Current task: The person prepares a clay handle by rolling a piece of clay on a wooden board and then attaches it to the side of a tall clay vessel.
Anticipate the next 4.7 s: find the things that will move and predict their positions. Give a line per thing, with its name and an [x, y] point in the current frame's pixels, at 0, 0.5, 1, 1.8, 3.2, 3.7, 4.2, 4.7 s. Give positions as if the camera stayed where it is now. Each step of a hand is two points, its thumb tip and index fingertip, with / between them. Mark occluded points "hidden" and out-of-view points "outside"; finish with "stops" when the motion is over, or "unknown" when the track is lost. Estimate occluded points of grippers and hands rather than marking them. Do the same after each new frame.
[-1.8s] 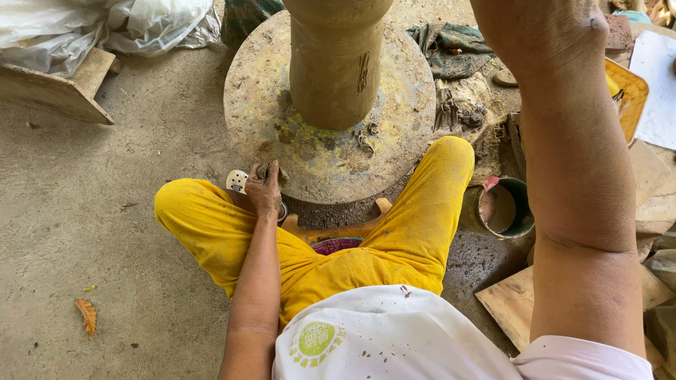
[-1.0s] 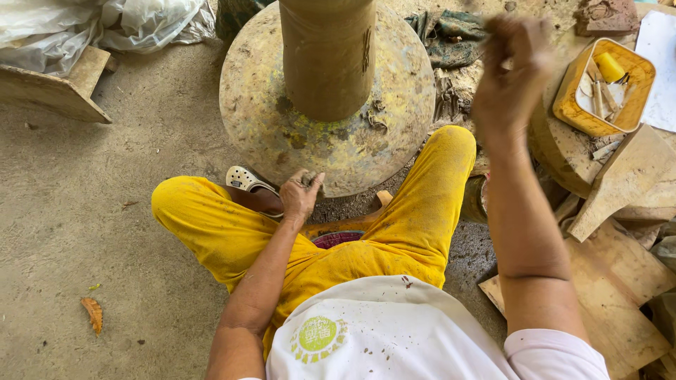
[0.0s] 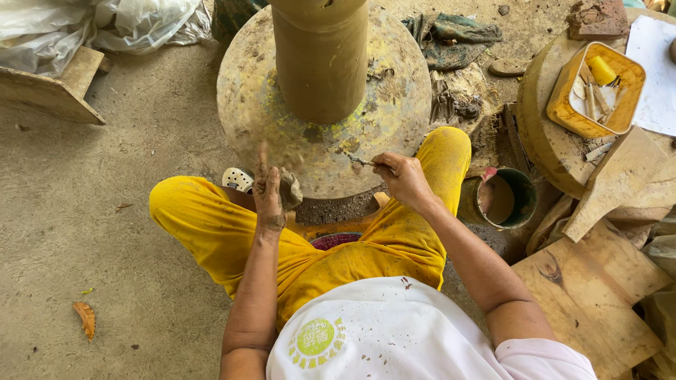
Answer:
thin metal loop tool: [362, 161] [342, 127] [346, 117] [344, 104] [339, 69] [339, 71] [337, 90] [344, 93]
lump of clay: [286, 188] [292, 167] [287, 162] [304, 166] [310, 169] stops
left hand: [276, 171]/[268, 153] [289, 151]/[290, 149] [286, 144]/[285, 148] [300, 153]/[301, 154] [308, 156]/[307, 156] stops
right hand: [375, 170]/[371, 163] [352, 148]/[350, 135] [347, 134]/[350, 132] [347, 117]/[351, 113] [347, 97]/[341, 70] [347, 102]/[342, 78] [348, 119]/[341, 95] [352, 116]/[347, 93]

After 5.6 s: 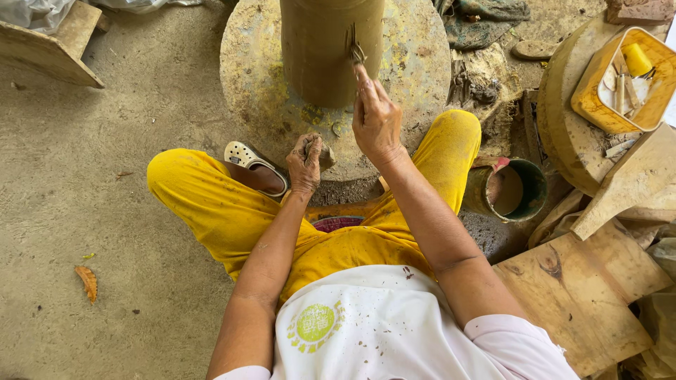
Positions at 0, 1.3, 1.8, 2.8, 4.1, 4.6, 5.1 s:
thin metal loop tool: [358, 60] [358, 89] [360, 72] [359, 73] [378, 97] stops
right hand: [362, 91]/[362, 65] [364, 106]/[361, 83] [368, 110]/[365, 86] [365, 111]/[362, 86] [376, 112]/[380, 95] [492, 134]/[496, 121] [488, 200]/[493, 202]

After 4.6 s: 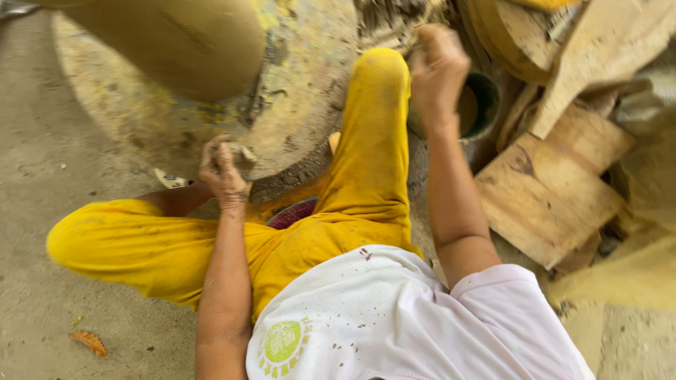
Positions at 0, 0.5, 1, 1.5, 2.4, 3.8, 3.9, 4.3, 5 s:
lump of clay: [238, 156] [232, 156] [242, 158] [252, 155] [255, 152] [255, 165] [252, 164] [244, 153] [243, 174]
round pottery wheel: [209, 65] [209, 65] [209, 65] [209, 65] [209, 65] [212, 64] [210, 61] [224, 61] [224, 61]
tall clay vessel: [180, 37] [180, 37] [180, 37] [180, 37] [180, 37] [195, 40] stops
left hand: [224, 144]/[228, 139] [221, 144]/[228, 142] [233, 146]/[234, 143] [243, 142]/[243, 136] [250, 139]/[249, 133] [242, 147]/[246, 144] [238, 145]/[245, 145] [230, 167]/[210, 136] [238, 174]/[244, 182]
right hand: [413, 57]/[412, 40] [441, 118]/[447, 117] [462, 78]/[469, 76] [247, 31]/[245, 28] [201, 52]/[169, 35] [285, 107]/[279, 86] [286, 113]/[281, 91] [442, 88]/[430, 83] [464, 116]/[475, 109]

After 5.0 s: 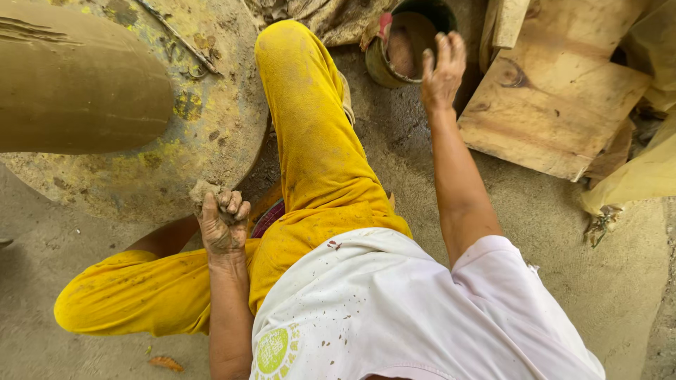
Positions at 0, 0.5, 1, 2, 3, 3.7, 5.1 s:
lump of clay: [209, 197] [213, 208] [217, 209] [205, 202] [266, 180] [242, 178] [272, 144]
notched plywood board: [555, 90] [555, 90] [555, 90] [575, 109] [615, 136] [409, 62] [373, 67]
left hand: [203, 200]/[214, 204] [185, 219]/[211, 181] [192, 221]/[209, 197] [169, 192]/[192, 197] [236, 171]/[261, 146] [220, 176]/[245, 150] [258, 132]/[271, 126]
right hand: [428, 49]/[440, 35] [409, 53]/[423, 28] [415, 115]/[433, 103] [548, 137]/[529, 147] [594, 233]/[585, 218] [506, 94]/[506, 84] [465, 43]/[515, 14]

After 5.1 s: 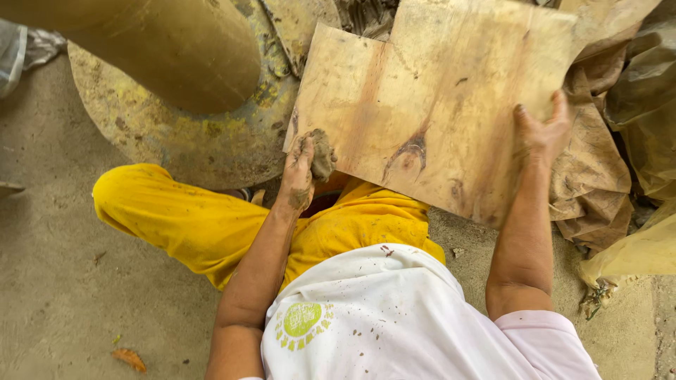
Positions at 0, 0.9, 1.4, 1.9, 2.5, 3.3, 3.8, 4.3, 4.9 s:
lump of clay: [320, 154] [322, 154] [323, 147] [331, 158] [255, 151] [220, 135] stops
small piece of clay: hidden hidden hidden hidden [370, 156] [288, 149] [299, 163] [356, 148] [396, 123]
notched plywood board: [438, 103] [413, 93] stops
left hand: [308, 140]/[319, 138] [302, 143]/[309, 136] [304, 143]/[316, 132] [342, 170]/[323, 133] [279, 148]/[265, 130] [310, 143]/[304, 132] [293, 145]/[300, 146] [367, 138]/[339, 76] [386, 139]/[351, 57]
right hand: [512, 100]/[561, 84] [385, 143]/[393, 107] [436, 66]/[441, 38] [346, 176]/[345, 147] [367, 159]/[360, 150] [348, 145]/[338, 122] [389, 107]/[401, 73] [386, 125]/[356, 76] [426, 95]/[380, 66]

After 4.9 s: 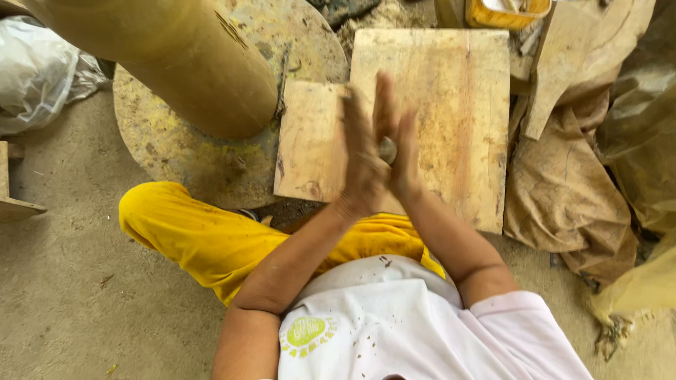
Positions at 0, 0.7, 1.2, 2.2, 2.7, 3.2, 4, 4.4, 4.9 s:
small piece of clay: [387, 150] hidden hidden [396, 161] [410, 176] [390, 126] hidden hidden [403, 163]
left hand: [378, 161]/[347, 98] [350, 176]/[334, 142] unknown
right hand: [410, 126]/[372, 106] [385, 183]/[395, 151] [364, 131]/[379, 96] [408, 173]/[409, 144] [417, 176]/[410, 165] [370, 101]/[380, 67] [365, 109]/[377, 74] [366, 141]/[375, 106] [373, 192]/[382, 157]

